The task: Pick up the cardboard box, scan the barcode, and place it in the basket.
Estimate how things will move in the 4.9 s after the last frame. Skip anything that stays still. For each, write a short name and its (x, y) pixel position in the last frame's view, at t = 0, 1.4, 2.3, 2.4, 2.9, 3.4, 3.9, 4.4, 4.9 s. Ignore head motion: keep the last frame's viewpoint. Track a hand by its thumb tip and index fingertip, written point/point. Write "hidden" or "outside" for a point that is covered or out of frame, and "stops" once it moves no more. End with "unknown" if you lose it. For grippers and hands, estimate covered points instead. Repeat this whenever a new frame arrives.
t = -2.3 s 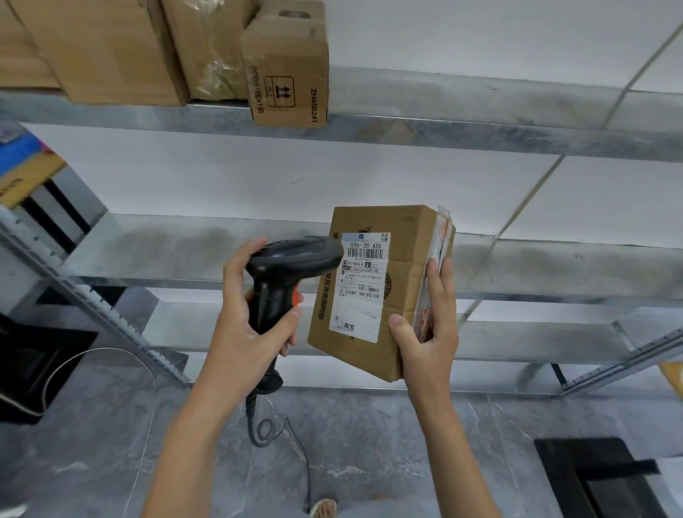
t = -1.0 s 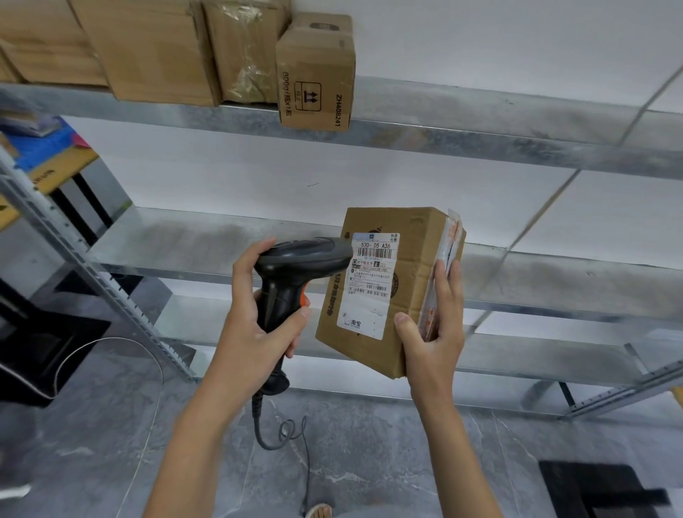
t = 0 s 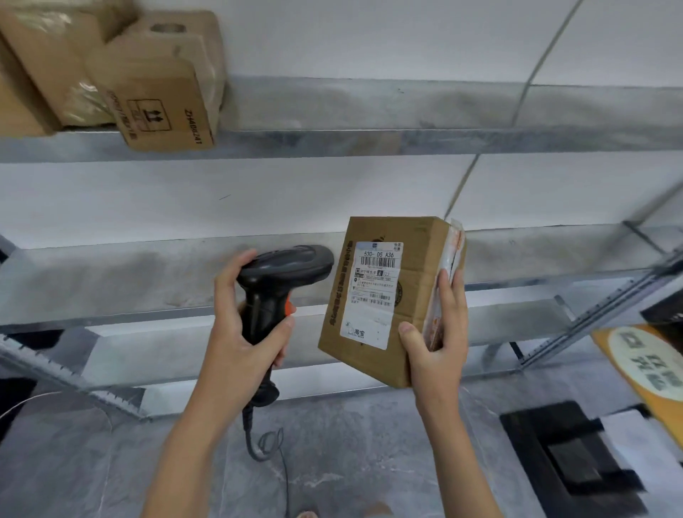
black barcode scanner: (269, 297) outside outside outside outside outside outside outside outside
wide cardboard box with white and orange tape: (391, 297) outside outside outside outside outside outside outside outside
left hand: (285, 320)/(256, 256) outside outside outside outside outside outside outside outside
right hand: (405, 325)/(442, 270) outside outside outside outside outside outside outside outside

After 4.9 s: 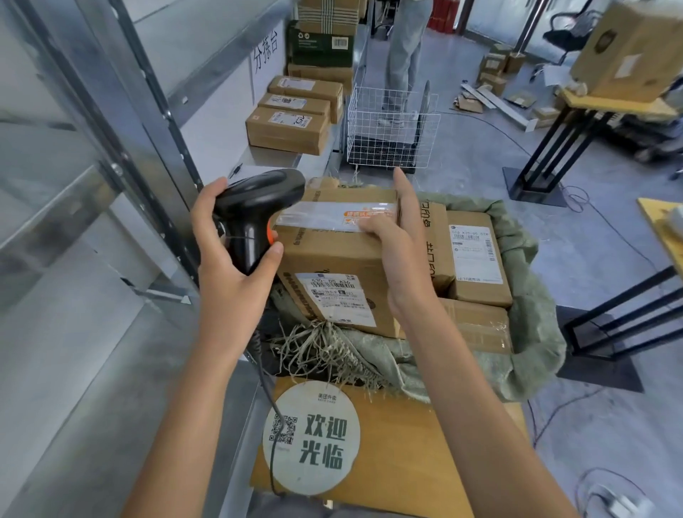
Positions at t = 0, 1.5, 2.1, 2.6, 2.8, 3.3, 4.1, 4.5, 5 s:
black barcode scanner: (248, 224) (278, 203) (271, 210) (274, 212) (289, 224) (291, 200) (218, 219) (229, 244) (210, 396)
wide cardboard box with white and orange tape: (339, 262) (345, 260) (341, 259) (347, 261) (359, 263) (368, 255) (349, 280) (357, 278) (357, 278)
left hand: (277, 245)/(228, 183) (307, 228)/(271, 168) (299, 226)/(251, 163) (305, 233)/(254, 172) (318, 242)/(272, 182) (318, 218)/(273, 157) (250, 231)/(189, 183) (259, 259)/(199, 204) (245, 367)/(159, 364)
right hand: (359, 218)/(392, 165) (402, 298)/(404, 260) (392, 299)/(398, 290) (392, 299)/(398, 293) (391, 300)/(394, 290) (378, 155)/(386, 117) (291, 247)/(302, 212) (293, 247)/(302, 211) (253, 298)/(249, 252)

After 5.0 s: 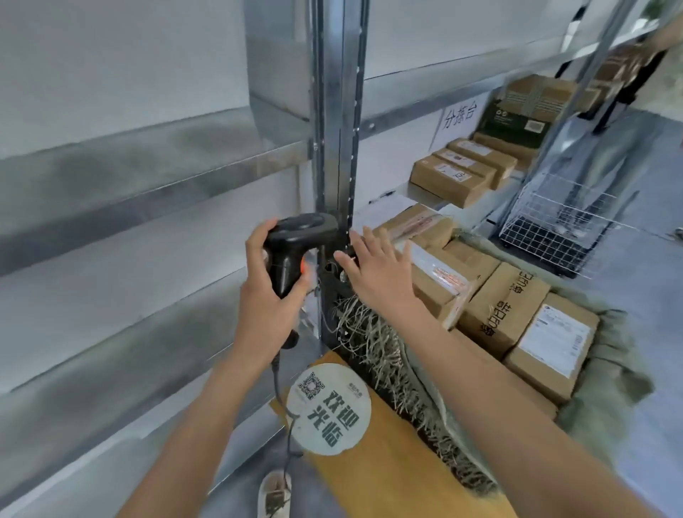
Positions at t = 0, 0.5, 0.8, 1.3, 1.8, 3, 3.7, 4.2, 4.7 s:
black barcode scanner: (288, 258) outside hidden hidden hidden hidden hidden hidden hidden
left hand: (311, 265)/(280, 219) outside unknown
right hand: (339, 249)/(354, 226) (58, 366)/(71, 305) outside unknown

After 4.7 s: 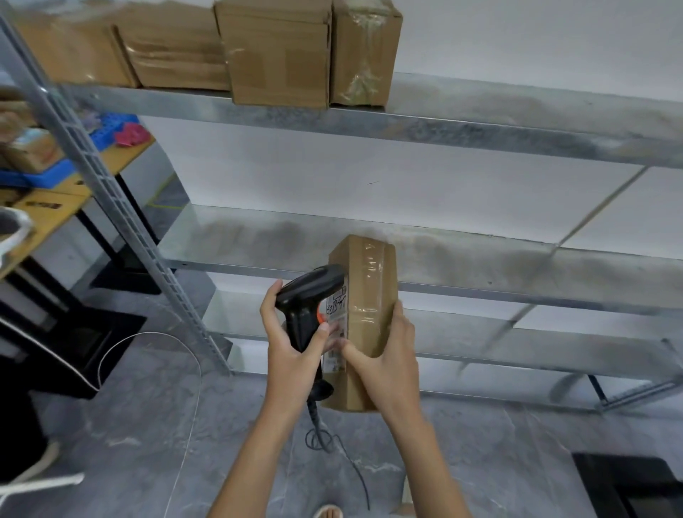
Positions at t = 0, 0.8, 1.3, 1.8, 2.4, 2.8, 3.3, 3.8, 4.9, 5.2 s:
black barcode scanner: (303, 317) (291, 343) (316, 365) (312, 327) (293, 318) (301, 324) (303, 326) (316, 316) outside outside
long narrow cardboard box: (361, 320) (402, 299) (416, 294) (373, 301) (406, 253) (410, 248) (413, 248) (430, 255) outside outside
left hand: (329, 322)/(284, 277) (305, 361)/(283, 304) (331, 384)/(313, 322) (335, 333)/(292, 286) (310, 333)/(287, 273) (321, 343)/(296, 278) (324, 346)/(301, 283) (330, 337)/(313, 275) outside outside
right hand: (337, 339)/(395, 294) (405, 319)/(438, 282) (417, 313)/(449, 281) (357, 340)/(398, 284) (373, 316)/(425, 269) (375, 312)/(427, 265) (378, 314)/(428, 266) (393, 319)/(445, 272) outside outside

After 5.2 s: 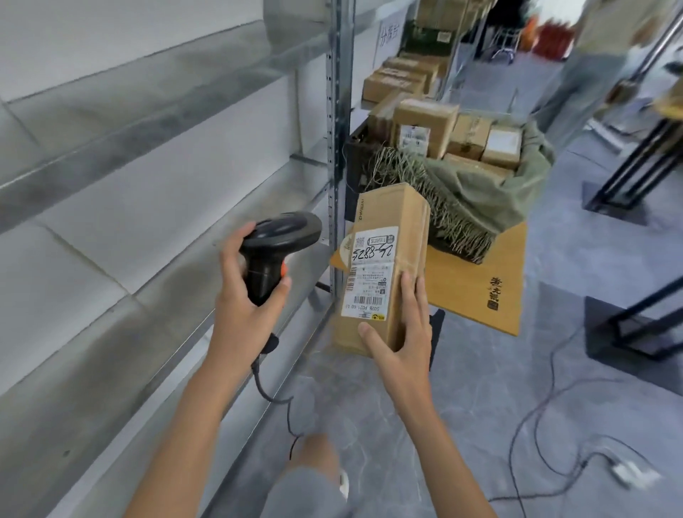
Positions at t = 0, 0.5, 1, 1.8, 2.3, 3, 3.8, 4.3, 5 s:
black barcode scanner: (266, 263) (360, 154) (397, 104) (436, 102) (432, 103) (417, 91) (304, 180) outside hidden
long narrow cardboard box: (382, 269) (427, 195) (515, 124) (524, 127) (526, 129) (526, 129) hidden hidden hidden
left hand: (287, 279)/(256, 224) (372, 171)/(363, 118) (406, 122)/(401, 70) (441, 118)/(443, 76) (437, 118)/(441, 73) (424, 107)/(423, 59) (313, 189)/(290, 143) (32, 477)/outside unknown
right hand: (359, 326)/(404, 271) (398, 225)/(444, 188) (485, 147)/(528, 103) (494, 143)/(521, 115) (490, 129)/(526, 100) (457, 101)/(479, 75) (314, 178)/(306, 142) (67, 401)/(15, 333) unknown

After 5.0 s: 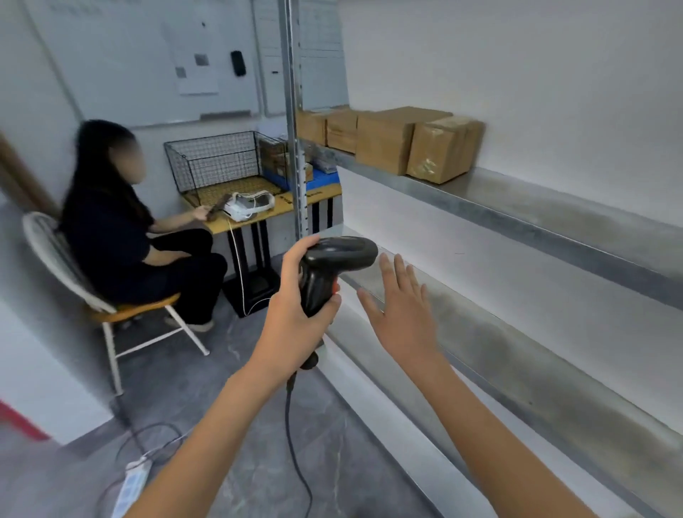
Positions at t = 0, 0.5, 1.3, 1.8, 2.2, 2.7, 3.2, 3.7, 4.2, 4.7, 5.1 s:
black barcode scanner: (322, 279) (290, 186) (351, 131) (349, 127) (338, 147) (309, 226) (280, 245) (281, 240) stops
small cardboard box with clear tape: (445, 148) (445, 148) (445, 148) (445, 160) (428, 161) (340, 260) (344, 278) (342, 280) (336, 277) stops
left hand: (336, 293)/(318, 235) (302, 200)/(284, 151) (359, 144)/(349, 104) (358, 141)/(348, 102) (346, 162)/(336, 123) (318, 240)/(311, 205) (284, 261)/(284, 225) (284, 259)/(284, 220) stops
right hand: (363, 286)/(386, 251) (314, 201)/(331, 177) (422, 103)/(449, 88) (431, 123)/(444, 130) (408, 139)/(428, 117) (330, 248)/(354, 228) (340, 263)/(369, 260) (337, 263)/(369, 262) (330, 261)/(361, 257) stops

